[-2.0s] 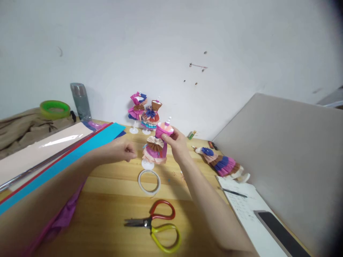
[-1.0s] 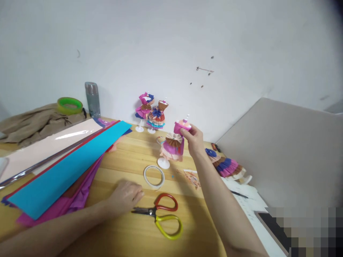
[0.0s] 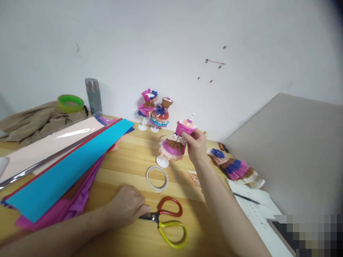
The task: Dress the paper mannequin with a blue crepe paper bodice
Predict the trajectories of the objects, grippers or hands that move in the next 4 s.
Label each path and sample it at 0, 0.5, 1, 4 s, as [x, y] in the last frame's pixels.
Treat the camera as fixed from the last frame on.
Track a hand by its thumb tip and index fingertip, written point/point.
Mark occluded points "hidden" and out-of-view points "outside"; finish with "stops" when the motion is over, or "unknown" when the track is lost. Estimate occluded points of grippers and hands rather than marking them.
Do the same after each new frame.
mannequin in magenta and navy dress: [147, 106] [147, 106] [147, 106] [135, 115]
left hand: [149, 205]/[138, 210] [149, 200]/[136, 209] [149, 203]/[136, 210] [87, 149]/[88, 137]
right hand: [181, 133]/[183, 130] [183, 139]/[179, 131] [179, 169]/[181, 163] [135, 138]/[135, 138]

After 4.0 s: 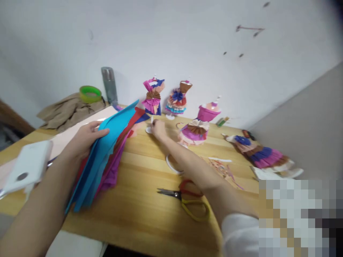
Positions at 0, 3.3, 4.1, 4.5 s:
mannequin in magenta and navy dress: [153, 100] [166, 92] stops
stack of crepe paper sheets with turquoise top: [107, 152] [99, 151] [107, 150] [108, 153]
left hand: [113, 133]/[110, 123] [160, 112]/[160, 111] [124, 121]/[122, 125] [133, 133]/[126, 131]
right hand: [152, 125]/[151, 126] [188, 161]/[183, 159] stops

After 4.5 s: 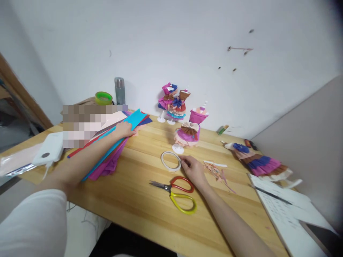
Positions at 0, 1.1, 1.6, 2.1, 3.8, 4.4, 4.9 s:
stack of crepe paper sheets with turquoise top: [113, 146] [113, 141] [113, 146] [116, 145] hidden [107, 138] [111, 141]
left hand: [136, 132]/[130, 129] [126, 121]/[124, 124] [135, 132]/[130, 130] [132, 133]/[131, 127] unknown

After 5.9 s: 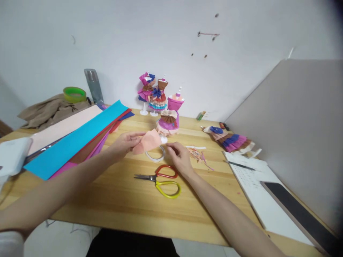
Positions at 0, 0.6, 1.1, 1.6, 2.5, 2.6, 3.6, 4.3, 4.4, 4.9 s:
wide crinkled peach crepe paper piece: [147, 142] [153, 164] [152, 158] [152, 159] [151, 162] stops
flat peach crepe paper strip: hidden hidden hidden hidden [117, 131] [117, 131] [123, 128] [131, 154] stops
small red crepe paper piece: [116, 126] [116, 126] [116, 126] [116, 126] hidden hidden [134, 128] stops
left hand: [143, 142]/[146, 135] [154, 166]/[153, 162] [148, 155]/[151, 162] [147, 164]/[149, 163] unknown
right hand: [168, 148]/[165, 147] [160, 156]/[161, 164] [157, 163]/[156, 158] [159, 164]/[154, 157] [157, 162]/[157, 164] [157, 162]/[157, 164] stops

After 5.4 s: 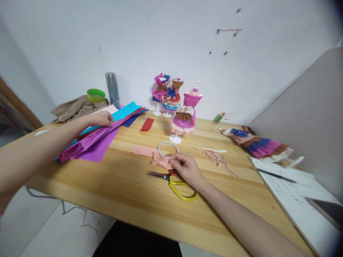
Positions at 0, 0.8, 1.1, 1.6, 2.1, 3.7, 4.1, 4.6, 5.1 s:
stack of crepe paper sheets with turquoise top: [102, 131] [97, 136] [96, 135] [107, 130] [103, 134] hidden [84, 138] stops
wide crinkled peach crepe paper piece: [163, 159] [162, 160] [162, 161] [162, 161] [163, 160] [163, 160] [163, 160] [163, 160] [145, 132]
dark blue crepe paper piece: hidden hidden hidden [125, 107] [128, 113] hidden hidden [131, 103] [138, 85]
left hand: [112, 126]/[111, 125] [135, 122]/[134, 121] [133, 119]/[132, 119] [118, 106]/[116, 104] [123, 109]/[122, 109] unknown
right hand: [170, 161]/[167, 164] [171, 160]/[168, 164] [170, 161]/[168, 164] [171, 160]/[167, 164] [171, 161]/[168, 165] [169, 161]/[166, 164] [169, 161]/[166, 165] [170, 161]/[167, 164] [146, 137]/[146, 135]

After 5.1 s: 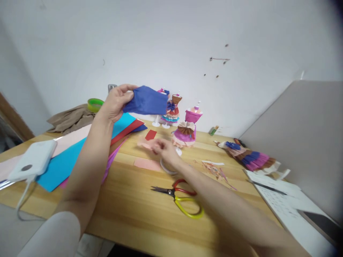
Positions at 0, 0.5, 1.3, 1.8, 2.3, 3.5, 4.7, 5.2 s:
stack of crepe paper sheets with turquoise top: [83, 153] [83, 153] [83, 153] [83, 153] [85, 151] [88, 152] [104, 148] [104, 148]
wide crinkled peach crepe paper piece: [148, 145] [139, 142] stops
dark blue crepe paper piece: [146, 101] [192, 131] [198, 141] [175, 151] [149, 149] [140, 145] stops
left hand: [136, 95]/[135, 93] [175, 123]/[173, 128] [154, 130]/[149, 131] [141, 138]/[138, 136] [136, 132]/[132, 130] [121, 127]/[120, 127] [183, 157]/[180, 159] [186, 159]/[181, 157]
right hand: [151, 150]/[150, 149] [183, 131]/[181, 132] [199, 138]/[200, 137] [176, 149]/[178, 149] [153, 143]/[153, 141] unknown

